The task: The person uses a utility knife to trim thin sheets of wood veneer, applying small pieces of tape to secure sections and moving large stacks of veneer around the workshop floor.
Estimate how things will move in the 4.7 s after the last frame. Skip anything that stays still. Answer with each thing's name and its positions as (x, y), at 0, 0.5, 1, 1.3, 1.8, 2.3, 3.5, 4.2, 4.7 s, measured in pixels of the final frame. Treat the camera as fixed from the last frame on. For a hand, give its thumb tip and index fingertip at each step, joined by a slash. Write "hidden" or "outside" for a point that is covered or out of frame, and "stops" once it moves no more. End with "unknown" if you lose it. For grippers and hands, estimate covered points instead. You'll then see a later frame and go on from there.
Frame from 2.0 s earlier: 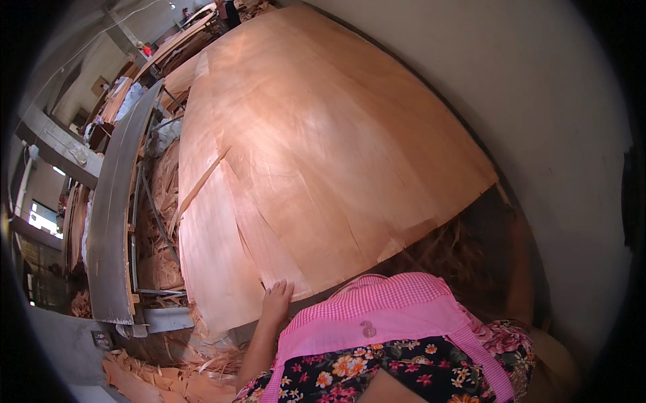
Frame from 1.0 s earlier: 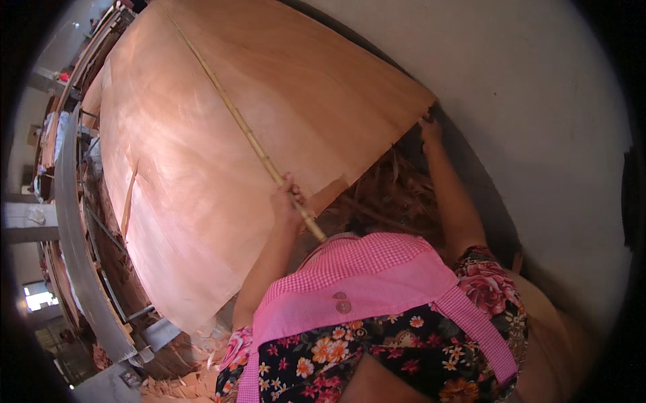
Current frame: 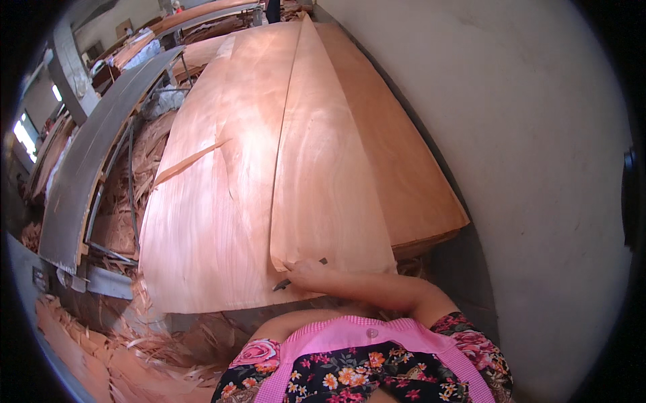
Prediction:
long bamboo stick: (381, 241) (395, 285) (420, 286) (412, 307) (408, 286) hidden hidden (394, 244) (394, 244)
black utility knife: (297, 276) (393, 211) (419, 225) (421, 253) (420, 236) (416, 221) (421, 223) (343, 220) (346, 217)
large cracked veneer sheet: (278, 161) (238, 196) (250, 183) (256, 174) (256, 164) (268, 145) (254, 195) (277, 187) (296, 181)
left hand: (386, 299)/(383, 272) (389, 283)/(383, 251) (168, 309)/(174, 299) (152, 303)/(156, 294) (152, 292)/(157, 284) (158, 257)/(152, 255) (176, 267)/(175, 269) (186, 255)/(176, 248) (267, 268)/(267, 244)
right hand: (298, 278)/(293, 271) (381, 232)/(383, 232) (405, 236)/(407, 235) (405, 260)/(409, 254) (403, 245)/(405, 242) (402, 226)/(405, 226) (414, 228)/(420, 228) (343, 225)/(347, 213) (348, 222)/(352, 214)

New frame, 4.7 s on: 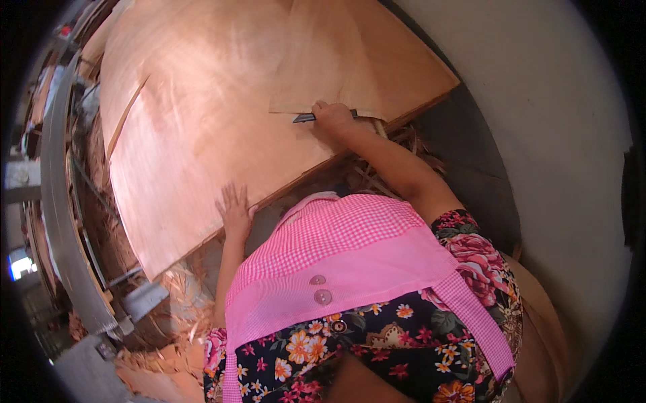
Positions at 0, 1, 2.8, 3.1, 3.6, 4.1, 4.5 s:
long bamboo stick: (381, 129) (350, 54) (276, 17) (279, 13) (292, 11) (273, 14) (241, 53)
black utility knife: (315, 117) (410, 118) (374, 128) (380, 136) (394, 148) (374, 138) (344, 143)
large cracked veneer sheet: (242, 101) (241, 105) (213, 69) stops
narrow pointed veneer strip: (124, 116) (124, 116) (124, 116) (125, 125) (121, 128) (128, 127) (195, 151)
left hand: (255, 207)/(243, 183) (236, 208)/(229, 187) (158, 121)/(156, 116) (147, 95)/(145, 97) (150, 89)/(148, 93) (185, 137)/(185, 129) (257, 213)/(261, 188)
right hand: (319, 122)/(320, 111) (405, 122)/(411, 111) (366, 132)/(379, 123) (371, 138)/(383, 130) (387, 151)/(397, 141) (363, 139)/(370, 138) (340, 147)/(343, 139)

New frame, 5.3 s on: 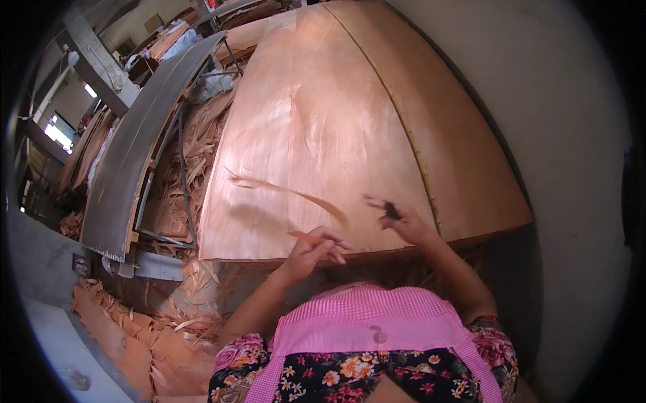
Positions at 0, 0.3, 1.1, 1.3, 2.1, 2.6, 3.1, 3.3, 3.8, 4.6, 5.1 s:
black utility knife: (391, 212) (339, 210) (341, 160) (333, 153) (313, 128) (312, 106) (308, 107) (307, 108) (339, 104) (313, 104) (315, 106)
narrow pointed veneer strip: (303, 197) (320, 240) (306, 188) (298, 181) (275, 158) (300, 137) (253, 151) (243, 152) (281, 154) (280, 135) (280, 135)
left hand: (330, 244)/(338, 240) (299, 203)/(303, 199) (308, 137)/(306, 130) (305, 139)/(310, 140) (307, 125)/(309, 125) (295, 113)/(298, 111) (300, 109)/(301, 109) (299, 111)/(300, 112) (303, 118)/(303, 120) (297, 114)/(298, 110) (298, 114)/(301, 109)
right hand: (380, 219)/(371, 205) (325, 222)/(320, 220) (326, 166)/(334, 162) (320, 159)/(327, 154) (304, 129)/(304, 132) (305, 112)/(305, 115) (300, 109)/(301, 112) (299, 112)/(301, 115) (339, 109)/(341, 110) (306, 109)/(305, 110) (308, 113)/(306, 115)

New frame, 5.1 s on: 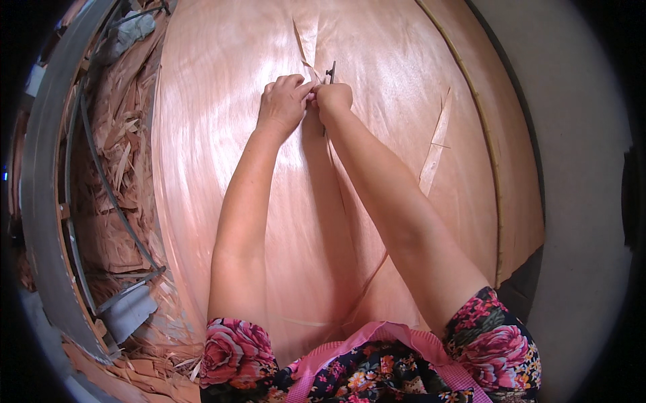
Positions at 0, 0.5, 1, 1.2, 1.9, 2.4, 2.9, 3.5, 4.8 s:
long bamboo stick: (480, 113) (480, 113) (480, 113) (480, 113) (468, 129) (57, 194) (33, 234) (28, 241) (26, 250)
black utility knife: (331, 77) (439, 175) (429, 212) (487, 212) (471, 242) (188, 314) (88, 298) (65, 299) (64, 309)
narrow pointed veneer strip: (386, 264) (404, 238) (400, 249) (324, 230) (128, 358) hidden hidden hidden hidden
left hand: (307, 96)/(311, 84) (310, 98)/(312, 85) (391, 249)/(385, 214) (275, 310)/(277, 292) (286, 371)/(274, 362) (208, 389)/(209, 388) (203, 399)/(207, 399) (137, 399)/(139, 398) (55, 296)/(47, 286)
right hand: (316, 88)/(313, 91) (425, 178)/(429, 183) (418, 212)/(412, 209) (481, 220)/(481, 213) (466, 250)/(467, 250) (177, 310)/(188, 316) (88, 300)/(93, 303) (65, 300)/(69, 302) (63, 308)/(65, 307)

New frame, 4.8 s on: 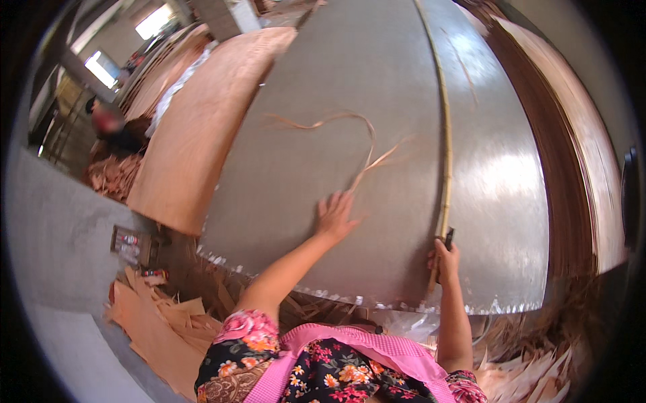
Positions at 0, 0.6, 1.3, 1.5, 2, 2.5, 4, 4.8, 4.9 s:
long bamboo stick: (447, 116) (325, 100) (173, 148) (161, 158) (153, 173) (155, 179) (163, 242) (167, 229) (178, 225)
black utility knife: (448, 242) (348, 231) (174, 204) (168, 215) (156, 226) (159, 223) (182, 217) (149, 208) (150, 204)
large smooth veneer sheet: (202, 126) (202, 126) (202, 126) (202, 126) (202, 126) (156, 181) (162, 168) (136, 161) (137, 160)
left hand: (348, 221)/(339, 195) (218, 367)/(220, 368) (157, 288)/(159, 288) (152, 278)/(154, 277) (145, 231)/(146, 233) (141, 215)/(142, 217) (159, 254)/(160, 256) (140, 227)/(144, 220) (139, 235)/(138, 222)
right hand: (437, 240)/(437, 242) (340, 231)/(342, 238) (171, 206)/(174, 208) (165, 217)/(167, 219) (153, 224)/(159, 224) (156, 223)/(162, 222) (184, 207)/(182, 210) (147, 204)/(148, 210) (148, 201)/(148, 208)

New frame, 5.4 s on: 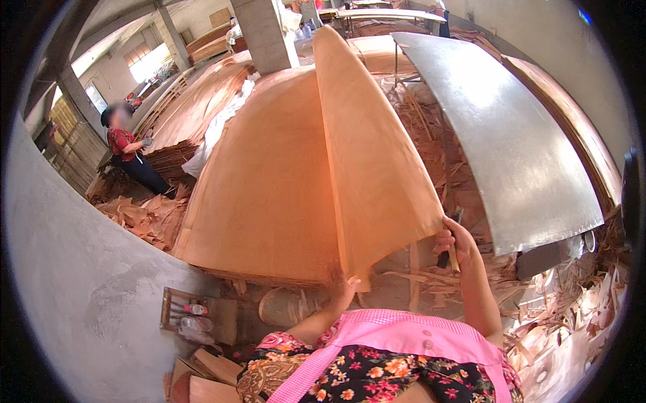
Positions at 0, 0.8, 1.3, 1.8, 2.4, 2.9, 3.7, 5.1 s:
long bamboo stick: (453, 258) hidden hidden hidden hidden hidden (610, 169) (611, 187)
black utility knife: (451, 236) (587, 213) (602, 204) (593, 222) (588, 217) (587, 220) (613, 227) hidden
large smooth veneer sheet: (368, 161) (489, 142) (526, 150) (531, 154) (527, 154) (523, 161) (549, 163) (612, 191)
left hand: (357, 281)/(336, 263) (492, 216)/(493, 206) (532, 230)/(533, 224) (536, 244)/(536, 236) (538, 237)/(537, 228) (542, 238)/(540, 230) (535, 241)/(531, 231) (613, 183)/(613, 175)
right hand: (446, 218)/(446, 226) (583, 206)/(581, 208) (596, 206)/(594, 207) (590, 223)/(589, 226) (585, 219)/(584, 220) (584, 221)/(584, 225) (612, 229)/(613, 223) unknown

